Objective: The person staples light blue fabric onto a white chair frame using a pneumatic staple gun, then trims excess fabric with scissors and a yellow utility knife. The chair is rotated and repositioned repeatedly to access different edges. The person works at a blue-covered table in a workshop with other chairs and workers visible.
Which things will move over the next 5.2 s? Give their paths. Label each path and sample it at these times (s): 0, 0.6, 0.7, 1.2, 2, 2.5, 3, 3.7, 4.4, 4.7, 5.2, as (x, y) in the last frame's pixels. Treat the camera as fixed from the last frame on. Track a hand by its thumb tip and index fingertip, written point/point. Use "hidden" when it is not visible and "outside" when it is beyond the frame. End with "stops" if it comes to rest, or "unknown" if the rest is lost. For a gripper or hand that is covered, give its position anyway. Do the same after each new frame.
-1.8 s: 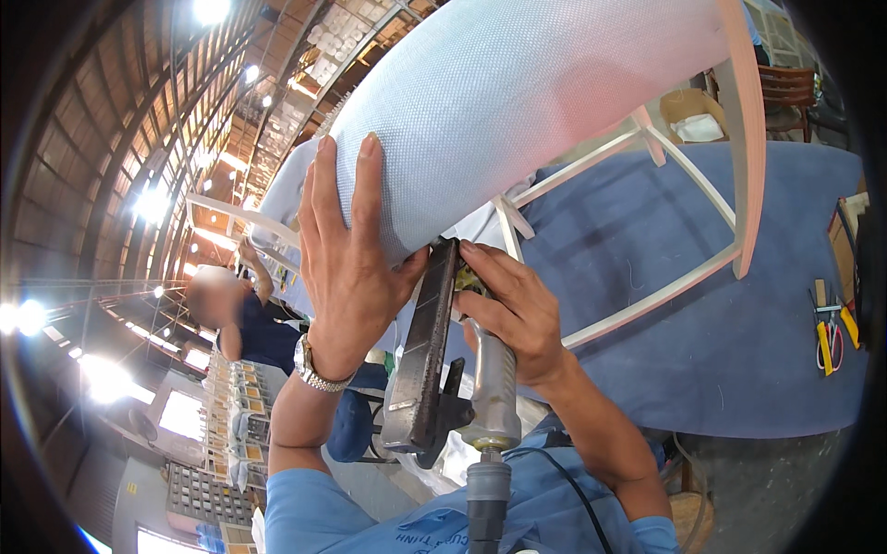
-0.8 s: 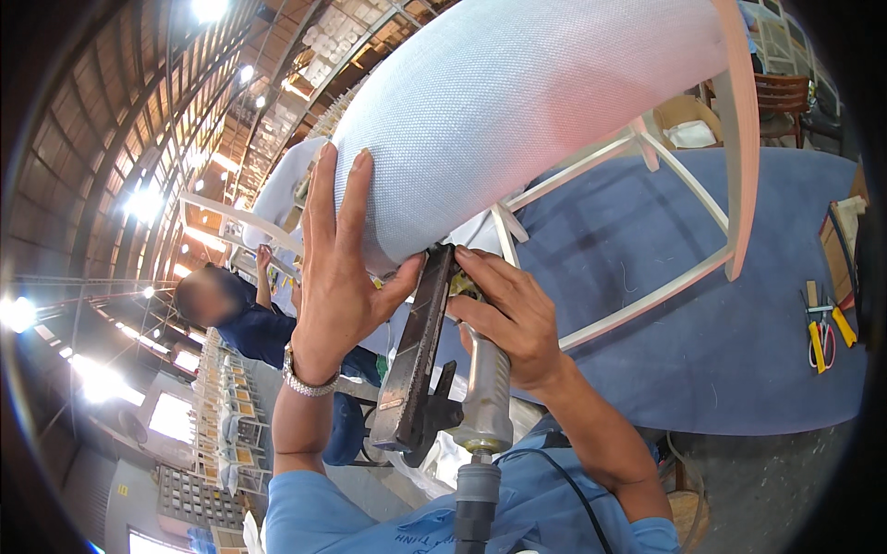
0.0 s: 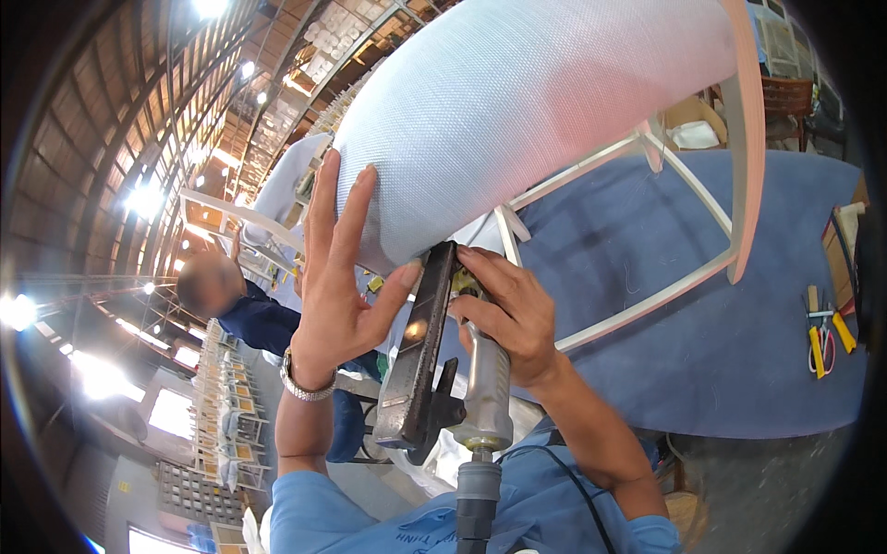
white wooden chair with light blue seat and cane back: (534, 122) (535, 115) (533, 117) (538, 121) (548, 146) (519, 135) (538, 142) (478, 125) (445, 121) (462, 96) (538, 111)
silver and black pneumatic staple gun: (457, 360) (477, 352) (474, 351) (726, 377) (742, 355) stops
scissors with red and white handles: (823, 338) (823, 338) (823, 338) (823, 338) (823, 338) (823, 338) (825, 351) (741, 343) (456, 289) (487, 258) (767, 371)
left hand: (404, 264)/(348, 167) (408, 274)/(411, 243) (413, 277)/(416, 253) (387, 276)/(387, 261) (332, 316)/(364, 294) (336, 300)/(358, 282) (379, 314)/(378, 295) (437, 271)/(421, 278) (427, 285)/(416, 295) (431, 285)/(422, 292) (370, 317)/(379, 284)
right hand: (459, 328)/(456, 301) (462, 320)/(457, 298) (459, 319)/(456, 298) (690, 369)/(704, 353) (805, 368)/(817, 349) (822, 330)/(823, 320) (818, 346)/(828, 331) (745, 310)/(710, 296) (524, 262)/(523, 273) (556, 274)/(529, 268) (745, 378)/(744, 360)

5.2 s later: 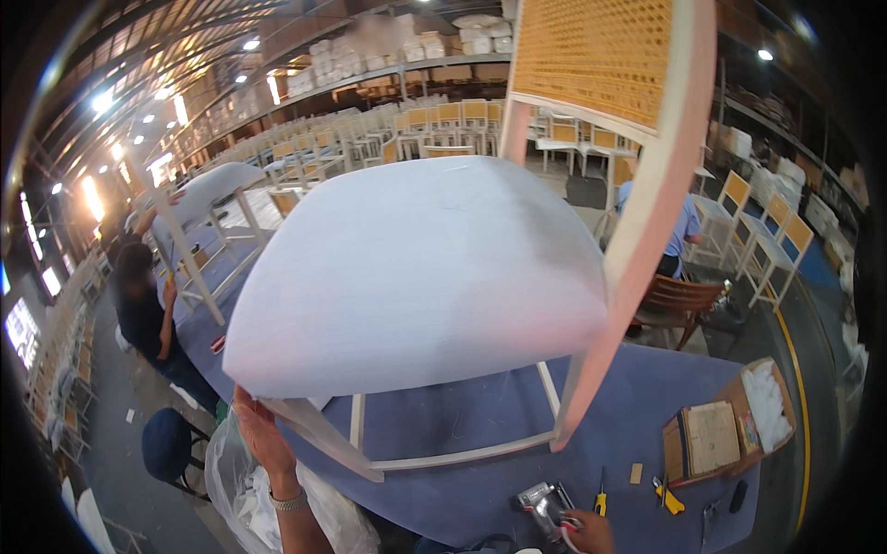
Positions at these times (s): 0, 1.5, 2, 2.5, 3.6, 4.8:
white wooden chair with light blue seat and cane back: (430, 291) (495, 279) (452, 273) (437, 259) (441, 258) (431, 247)
scissors with red and white handles: (570, 528) (630, 510) stops
yellow-handled screwdriver-like tool: (601, 500) (606, 499) (570, 416) (554, 394) (564, 386) (520, 381)
left hand: (239, 407)/(251, 378) (499, 310)/(504, 206) (507, 328)/(542, 222) (516, 325)/(542, 224) stops
right hand: (553, 526)/(555, 513) (597, 517)/(614, 507) (559, 449)/(579, 418) (541, 421)/(560, 397) (550, 413)/(565, 388) (510, 397)/(515, 383)

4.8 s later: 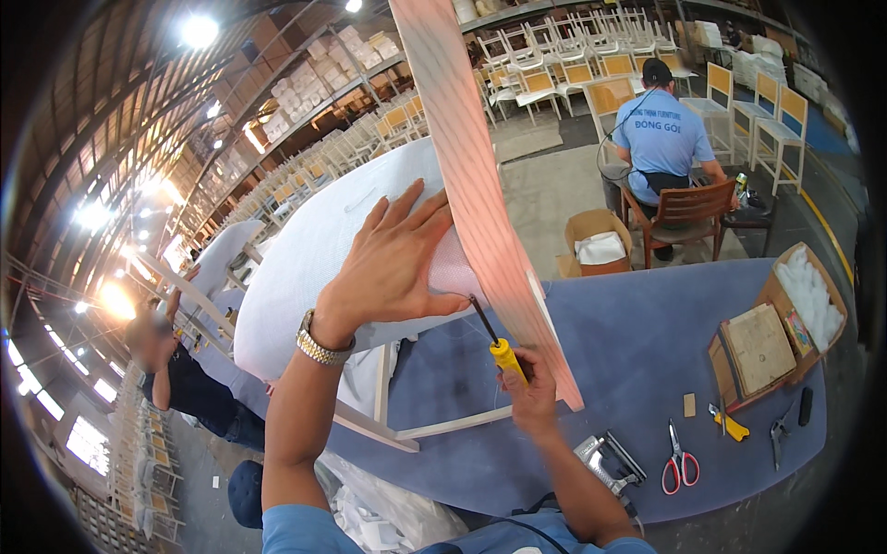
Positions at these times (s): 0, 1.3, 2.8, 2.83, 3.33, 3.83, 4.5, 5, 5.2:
white wooden chair with light blue seat and cane back: (360, 256) (359, 261) (426, 242) (425, 241) (377, 267) (380, 268) (363, 276) (426, 254) (420, 247)
yellow-handled screwdriver-like tool: (502, 352) (584, 372) (649, 444) stops
left hand: (462, 302)/(457, 201) (483, 309)/(451, 192) (200, 410)/(216, 366) (189, 398)/(205, 356) (245, 247)/(266, 222) (297, 317)/(298, 248) (365, 345)/(316, 265) unknown
right hand: (506, 368)/(511, 352) (611, 386)/(571, 376) (589, 248)/(596, 225) (592, 246)/(597, 226) (601, 242)/(611, 214) (606, 246)/(604, 227) (576, 261)/(552, 271) (604, 241)/(593, 232) (608, 247)/(618, 229)

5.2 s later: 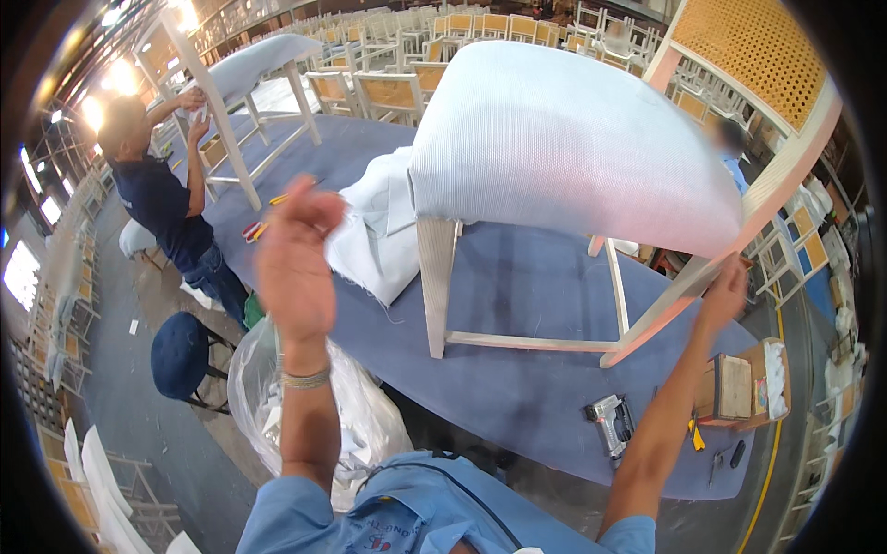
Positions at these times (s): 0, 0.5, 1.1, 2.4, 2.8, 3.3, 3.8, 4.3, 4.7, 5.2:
white wooden chair with light blue seat and cane back: (575, 159) (574, 170) (567, 167) (604, 207) (549, 183) (543, 183) (537, 207) (537, 206) (577, 234) (589, 177)
left hand: (254, 230)/(300, 183) (392, 224)/(436, 219) (397, 231)/(428, 224) (362, 234)/(394, 221) (355, 264)/(347, 246) (338, 257)/(339, 238) (549, 352)/(504, 331) (467, 363)/(445, 353) (468, 363)/(452, 350) (482, 278)/(464, 258)
right hand: (747, 267)/(740, 256) (607, 519)/(609, 420) (629, 490)/(627, 412) (827, 411)/(818, 373) (689, 297)/(669, 302) (540, 383)/(529, 336) (692, 215)/(662, 211) (700, 282)/(683, 262) (715, 334)/(707, 310) (715, 315)/(695, 293)

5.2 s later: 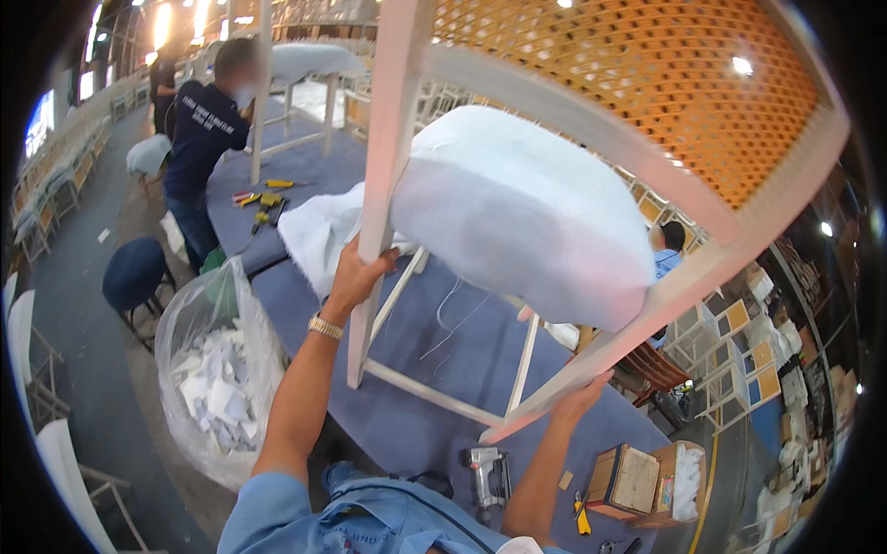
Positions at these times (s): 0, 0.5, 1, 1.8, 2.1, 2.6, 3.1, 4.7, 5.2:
white wooden chair with light blue seat and cane back: (520, 229) (512, 226) (515, 227) (551, 242) (538, 234) (540, 240) (557, 253) (533, 233) (524, 226)
silver and black pneumatic staple gun: (488, 478) (488, 478) (488, 478) (483, 477) (493, 479) (475, 465) (456, 478) (475, 458) (475, 458)
left hand: (392, 253)/(386, 239) (392, 242)/(387, 243) (388, 246)/(384, 238) (430, 244)/(416, 178) (606, 238)/(634, 202) (616, 283)/(645, 248) (610, 285)/(645, 251) (600, 299)/(637, 243) (601, 311)/(636, 252)
right hand: (611, 372)/(596, 352) (597, 368)/(575, 351) (490, 481)/(484, 477) (486, 494)/(477, 488) (492, 478)/(497, 485) (455, 469)/(473, 471) (438, 462)/(421, 464) (593, 320)/(630, 317) (514, 492)/(527, 495)

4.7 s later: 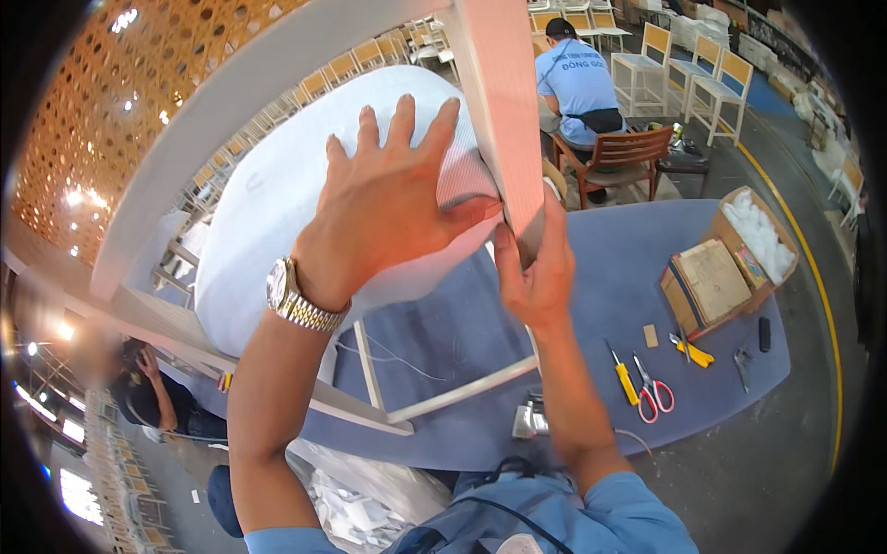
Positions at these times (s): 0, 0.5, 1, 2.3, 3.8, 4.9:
white wooden chair with light blue seat and cane back: (353, 215) (338, 222) (328, 223) (337, 220) (353, 214) (368, 220)
yellow-handled screwdriver-like tool: (622, 377) (621, 366) (623, 295) (504, 244) (591, 355) (474, 333)
left hand: (474, 210)/(446, 105) (491, 220)/(448, 120) (444, 177)/(401, 110) (444, 181)/(404, 113) (462, 207)/(443, 102) (490, 191)/(490, 123)
right hand: (498, 232)/(538, 183) (617, 381)/(631, 373) (606, 315)/(615, 280) (521, 283)/(535, 224) (586, 373)/(583, 346) (482, 331)/(436, 304)

